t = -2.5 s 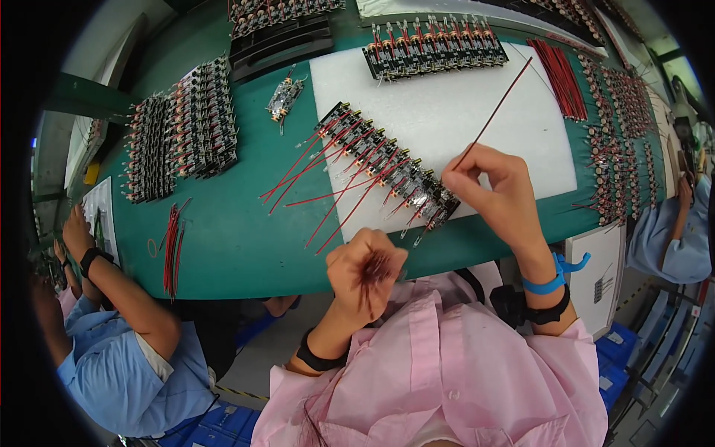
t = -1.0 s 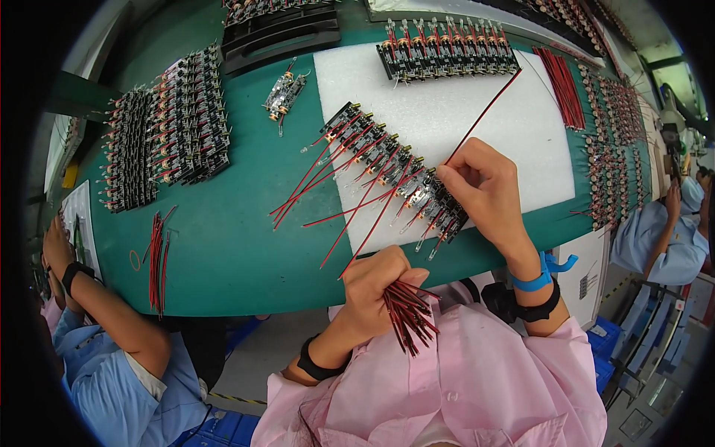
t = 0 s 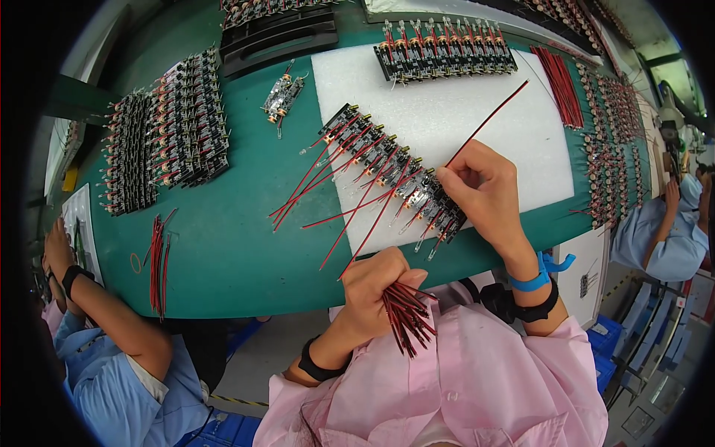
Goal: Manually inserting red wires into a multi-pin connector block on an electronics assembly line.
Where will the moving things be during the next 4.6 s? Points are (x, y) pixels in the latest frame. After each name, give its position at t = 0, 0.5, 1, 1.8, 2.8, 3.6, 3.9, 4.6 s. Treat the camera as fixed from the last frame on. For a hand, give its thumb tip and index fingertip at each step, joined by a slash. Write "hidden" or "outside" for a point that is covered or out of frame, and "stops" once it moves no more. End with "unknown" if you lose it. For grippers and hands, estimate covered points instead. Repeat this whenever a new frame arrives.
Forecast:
bundle of red wires: (406, 311) hidden hidden (386, 317) (361, 311) (372, 295) (373, 301) (370, 307)
single red wire: (485, 122) (496, 122) (497, 115) (505, 110) (353, 235) (366, 242) (365, 245) (362, 251)
right hand: (444, 174)/(455, 178) (448, 169)/(458, 177) (449, 169)/(457, 175) (464, 169)/(470, 169) (460, 197)/(468, 190) (447, 172)/(450, 169) (439, 176)/(449, 175) (444, 168)/(450, 173)

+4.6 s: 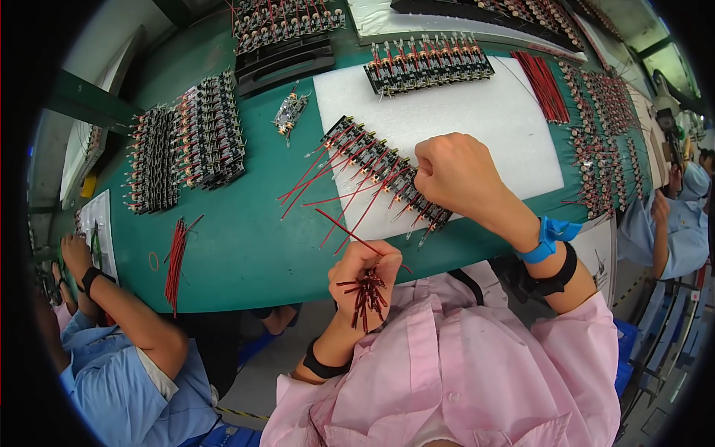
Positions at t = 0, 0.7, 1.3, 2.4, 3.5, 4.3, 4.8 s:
bundle of red wires: (368, 292) (374, 292) (370, 290) (378, 294) (404, 232) (351, 268) (355, 264)
left hand: (397, 256)/(386, 251) (394, 257)/(385, 253) (395, 258)/(382, 253) (389, 262)/(380, 260) (404, 243)/(405, 247) (381, 254)/(375, 254) (382, 252)/(374, 253)
right hand: (433, 168)/(439, 173) (437, 164)/(440, 162) (431, 165)/(437, 165) (446, 165)/(452, 166) (438, 235)/(437, 223) (439, 169)/(445, 170) (434, 169)/(442, 165)

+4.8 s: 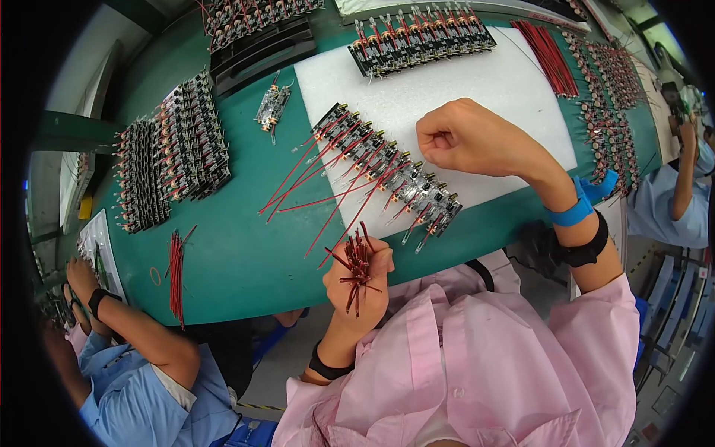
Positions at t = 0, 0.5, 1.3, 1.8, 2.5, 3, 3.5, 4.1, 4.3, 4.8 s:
bundle of red wires: (357, 265) (359, 263) (363, 262) (365, 262) (366, 253) (365, 220) (406, 213) (429, 235) (427, 236) (364, 303)
single red wire: hidden hidden hidden hidden hidden (449, 140) (482, 133) (446, 121) (467, 125) (470, 101)
left hand: (385, 250)/(376, 251) (386, 248)/(378, 249) (385, 249)/(378, 249) (386, 251)/(379, 249) (388, 252)/(381, 245) (426, 229)/(424, 223) (432, 228)/(431, 221) (423, 249)/(421, 231) (421, 254)/(418, 235) (390, 262)/(367, 273)
right hand: (436, 154)/(445, 150) (436, 154)/(443, 150) (440, 158)/(443, 158) (439, 158)/(442, 157) (433, 141)/(442, 138) (443, 248)/(441, 247) (453, 209)/(453, 213) (447, 236)/(443, 228) (448, 239)/(442, 229) (439, 163)/(450, 165)

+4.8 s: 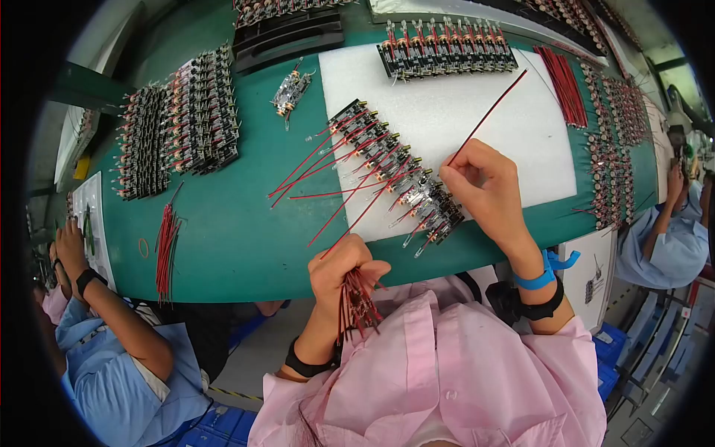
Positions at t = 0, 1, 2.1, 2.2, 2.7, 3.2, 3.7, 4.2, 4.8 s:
bundle of red wires: (356, 302) (357, 308) (369, 308) (371, 308) (372, 305) (370, 303) (371, 304) (371, 306) (420, 319)
single red wire: (486, 117) (479, 128) (471, 118) (470, 119) (469, 117) (462, 114) (461, 128) (457, 127) (466, 124)

